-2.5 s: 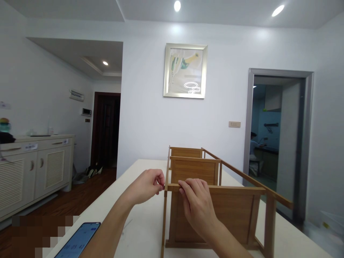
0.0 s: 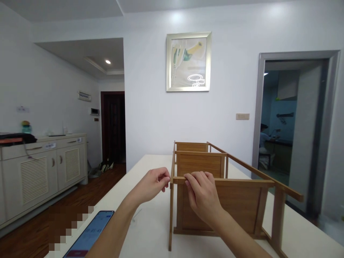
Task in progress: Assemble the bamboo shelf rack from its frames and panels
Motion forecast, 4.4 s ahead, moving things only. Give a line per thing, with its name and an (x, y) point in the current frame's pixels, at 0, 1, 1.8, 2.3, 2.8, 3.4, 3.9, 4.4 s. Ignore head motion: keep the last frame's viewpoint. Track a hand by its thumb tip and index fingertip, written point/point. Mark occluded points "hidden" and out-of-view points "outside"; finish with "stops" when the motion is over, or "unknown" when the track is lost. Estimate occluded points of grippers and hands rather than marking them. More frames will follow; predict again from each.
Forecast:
bamboo shelf rack: (223, 195) (223, 195) (225, 196) (229, 196) (250, 197) (230, 183) (212, 184) (203, 183)
small metal screw: hidden hidden hidden hidden (193, 183) (248, 183) hidden hidden
left hand: (169, 178)/(168, 183) (134, 209)/(134, 206) (127, 211)/(130, 209) (145, 187)/(143, 193) (186, 185)/(177, 177) (240, 186)/(235, 182) (223, 182)/(222, 179) (208, 175)/(206, 178)
right hand: (190, 181)/(184, 177) (188, 182)/(183, 176) (189, 183)/(183, 178) (193, 184)/(187, 179) (206, 184)/(196, 181) (265, 184)/(257, 183) (282, 196)/(276, 198) (271, 173)/(265, 178)

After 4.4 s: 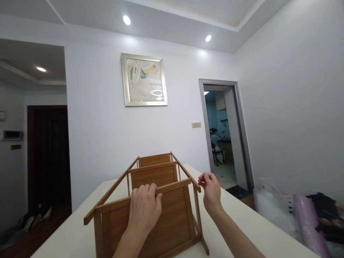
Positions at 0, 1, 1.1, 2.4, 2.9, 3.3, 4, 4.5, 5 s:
bamboo shelf rack: (153, 201) (159, 205) (159, 205) (160, 201) (158, 204) (156, 206) (158, 204) stops
left hand: (157, 191)/(157, 194) (159, 194)/(157, 196) (159, 194)/(157, 195) (189, 189)/(191, 182) (194, 188)/(194, 185) stops
right hand: (205, 173)/(203, 178) (203, 181)/(199, 179) (202, 181)/(198, 179) (205, 180)/(200, 178) (202, 182)/(197, 180) (200, 183)/(196, 181) (203, 182)/(200, 183) (203, 182)/(199, 182) (201, 184)/(197, 184)

